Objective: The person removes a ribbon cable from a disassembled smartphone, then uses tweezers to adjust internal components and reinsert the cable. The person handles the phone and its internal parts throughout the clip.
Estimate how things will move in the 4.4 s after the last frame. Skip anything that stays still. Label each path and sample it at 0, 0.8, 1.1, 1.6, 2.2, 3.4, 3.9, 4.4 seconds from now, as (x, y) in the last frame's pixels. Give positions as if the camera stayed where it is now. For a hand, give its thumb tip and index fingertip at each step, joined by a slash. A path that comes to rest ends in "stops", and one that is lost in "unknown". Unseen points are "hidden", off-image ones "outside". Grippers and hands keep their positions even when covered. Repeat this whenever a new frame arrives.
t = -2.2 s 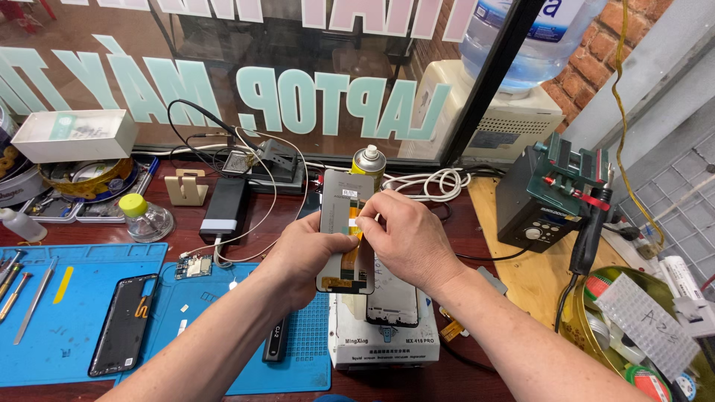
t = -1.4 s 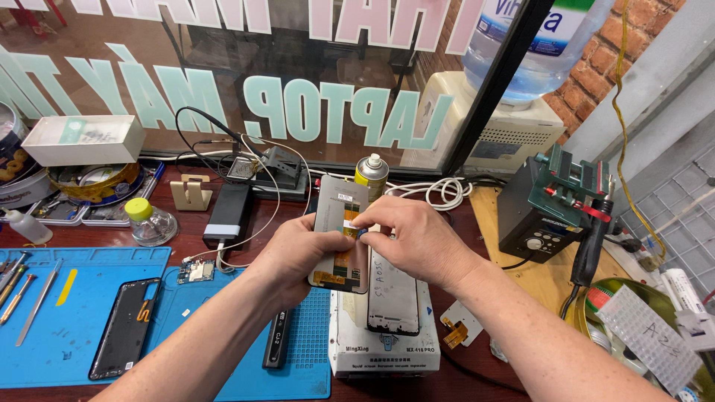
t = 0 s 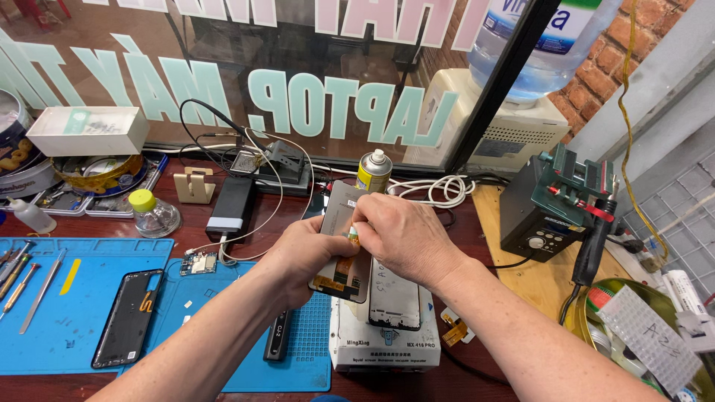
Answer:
phone display panel with orange ribbon cable: (344, 242) (341, 241) (339, 241) (346, 236) (411, 217) (452, 253) (453, 253) (477, 238)
phone mid-frame with battery: (394, 290) (394, 290) (394, 290) (394, 290) (394, 290) (402, 277) (400, 273) (400, 251)
left hand: (356, 247)/(359, 232) (350, 242)/(354, 236) (349, 241)/(355, 234) (356, 238)/(358, 226) (377, 210)/(384, 213) (414, 295)/(373, 244) (388, 262)/(371, 257) (374, 233)/(379, 237)
right hand: (362, 223)/(366, 226) (444, 228)/(445, 224) (427, 231)/(425, 228) (437, 244)/(429, 224) (435, 217)/(425, 214) (465, 247)/(450, 245) (464, 247)/(447, 244) (510, 213)/(456, 212)

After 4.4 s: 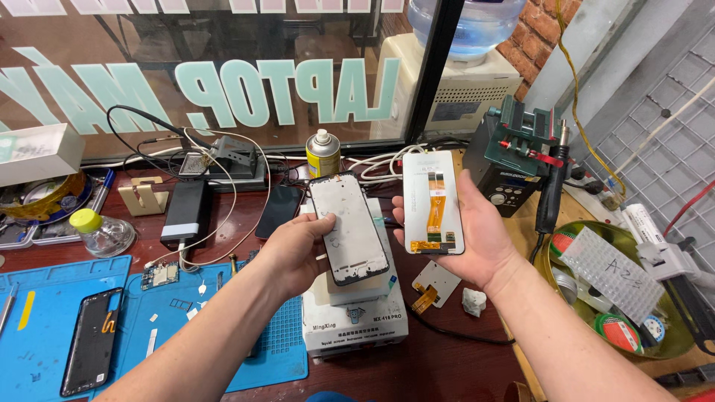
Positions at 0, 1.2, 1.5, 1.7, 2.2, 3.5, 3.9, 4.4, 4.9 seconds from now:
phone display panel with orange ribbon cable: (432, 203) (419, 207) (412, 193) (405, 184) (394, 193) (387, 205) (383, 210) (386, 214) (386, 215)
phone mid-frame with battery: (349, 228) (336, 216) (327, 204) (324, 195) (313, 180) (301, 187) (303, 186) (302, 180) (306, 179)
left hand: (331, 214)/(338, 218) (327, 214)/(350, 209) (314, 201)/(346, 195) (299, 167)/(353, 179) (296, 161)/(335, 175) (297, 170)/(320, 181) (304, 172)/(321, 178) (305, 166)/(322, 173) (306, 164)/(324, 172)
right hand: (460, 174)/(409, 181) (441, 176)/(399, 187) (421, 167)/(395, 182) (408, 165)/(392, 181) (389, 177)/(381, 186) (379, 192)/(374, 197) (374, 200)/(372, 194) (377, 206)/(376, 200) (377, 208)/(377, 200)

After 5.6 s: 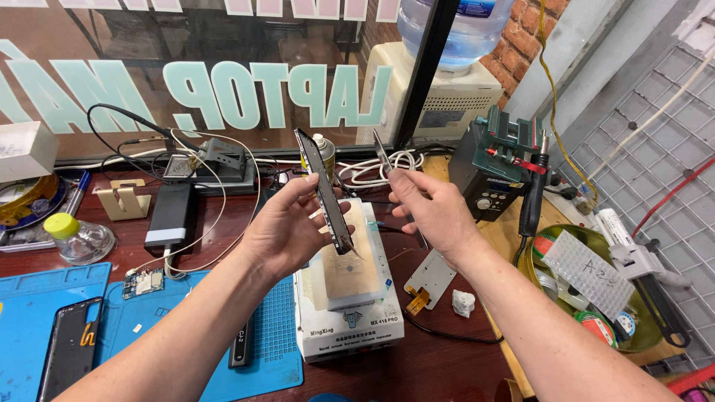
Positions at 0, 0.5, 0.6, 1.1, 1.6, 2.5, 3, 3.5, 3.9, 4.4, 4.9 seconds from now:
phone display panel with orange ribbon cable: (399, 190) (416, 177) (416, 177) (408, 183) (416, 183) (420, 185) (351, 190) (360, 191) stops
phone mid-frame with battery: (324, 191) (320, 193) (321, 195) (312, 194) (351, 205) (336, 210) (291, 190) (303, 184) (310, 183) (312, 183) (317, 187)
left hand: (313, 176)/(325, 183) (309, 181)/(322, 185) (309, 181)/(322, 186) (298, 176)/(321, 186) (362, 207)/(392, 205) (334, 178)/(358, 188) (249, 155)/(306, 169) (269, 143)/(326, 163) (284, 144)/(331, 170) (288, 143)/(334, 171) (298, 145)/(332, 178)
right hand: (396, 175)/(390, 177) (418, 158)/(405, 174) (419, 157)/(406, 174) (409, 165)/(398, 180) (416, 156)/(407, 174) (423, 154)/(408, 175) (346, 194)/(351, 183) (354, 194)/(364, 184) (355, 200)/(363, 184) (352, 206)/(360, 189) (356, 204)/(362, 192)

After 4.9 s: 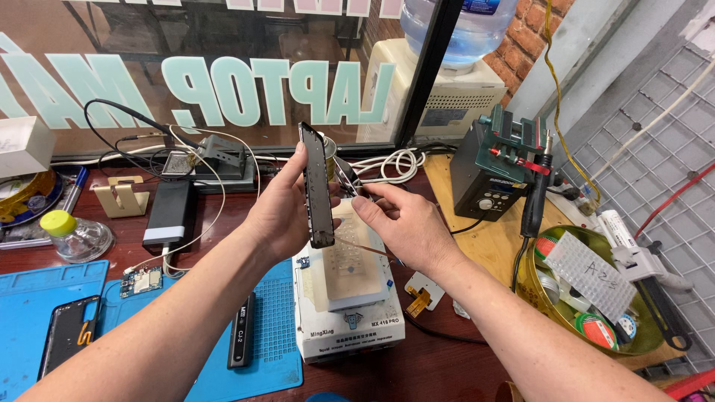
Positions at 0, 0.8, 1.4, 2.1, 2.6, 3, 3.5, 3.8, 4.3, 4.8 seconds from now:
phone display panel with orange ribbon cable: (357, 195) (410, 169) (378, 189) (378, 180) (369, 187) (367, 189) (352, 199) (345, 207) stops
phone mid-frame with battery: (316, 185) (325, 202) (329, 202) (332, 204) (331, 204) (335, 206) (342, 211) stops
left hand: (297, 143)/(332, 177) (305, 167)/(332, 184) (307, 167)/(330, 186) (307, 171)/(337, 188) (307, 170)/(338, 190) (311, 169)/(341, 189) (325, 171)/(348, 187) stops
right hand: (356, 204)/(362, 191) (407, 150)/(398, 160) (373, 176)/(369, 178) (371, 162)/(372, 164) (355, 181)/(366, 171) (352, 183)/(362, 170) (342, 197)/(346, 178) (334, 205)/(338, 182) (331, 207)/(338, 185) (325, 208)/(335, 191)

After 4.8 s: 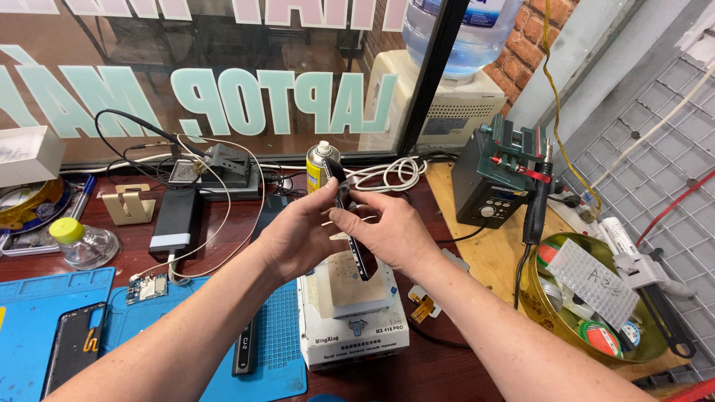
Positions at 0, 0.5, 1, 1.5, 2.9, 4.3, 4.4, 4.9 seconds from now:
phone display panel with orange ribbon cable: (350, 218) (354, 221) (355, 219) (351, 223) (327, 214) (315, 213) (319, 210) (324, 222)
phone mid-frame with battery: (347, 220) (354, 222) (355, 220) (351, 224) (321, 203) (313, 212) (316, 210) (323, 222)
left hand: (330, 179)/(356, 193) (336, 198)/(352, 200) (338, 197)/(350, 198) (334, 191)/(344, 175) (335, 181)/(352, 190) (320, 214)/(328, 207) (320, 215)/(329, 208) (323, 224)/(335, 217)
right hand: (331, 214)/(341, 198) (369, 202)/(365, 204) (368, 206)/(363, 207) (363, 215)/(359, 214) (324, 226)/(334, 211) (358, 223)/(354, 220) (359, 220)/(353, 218) (345, 224)/(336, 226)

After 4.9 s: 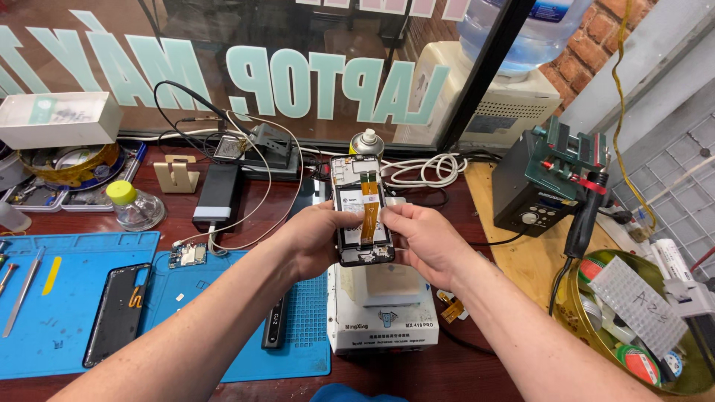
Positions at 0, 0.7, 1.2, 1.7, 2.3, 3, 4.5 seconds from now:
phone display panel with orange ribbon cable: (363, 211) (386, 228) (387, 240) (385, 244) (387, 244) stops
phone mid-frame with battery: (362, 211) (385, 228) (386, 240) (384, 244) (387, 244) stops
small phone circuit board: (188, 255) (188, 255) (188, 255) (188, 255) (188, 255) (189, 243) (397, 198)
left hand: (361, 213)/(372, 207) (365, 233)/(365, 228) (367, 242)/(362, 238) (368, 249)/(359, 241) (369, 244)/(353, 240) (213, 253)/(170, 251) (359, 224)/(351, 211)
right hand: (383, 215)/(373, 217) (400, 233)/(397, 233) (400, 245)/(404, 244) (397, 251)/(405, 246) (413, 215)/(417, 207) (277, 227)/(278, 224) (402, 198)/(397, 194)

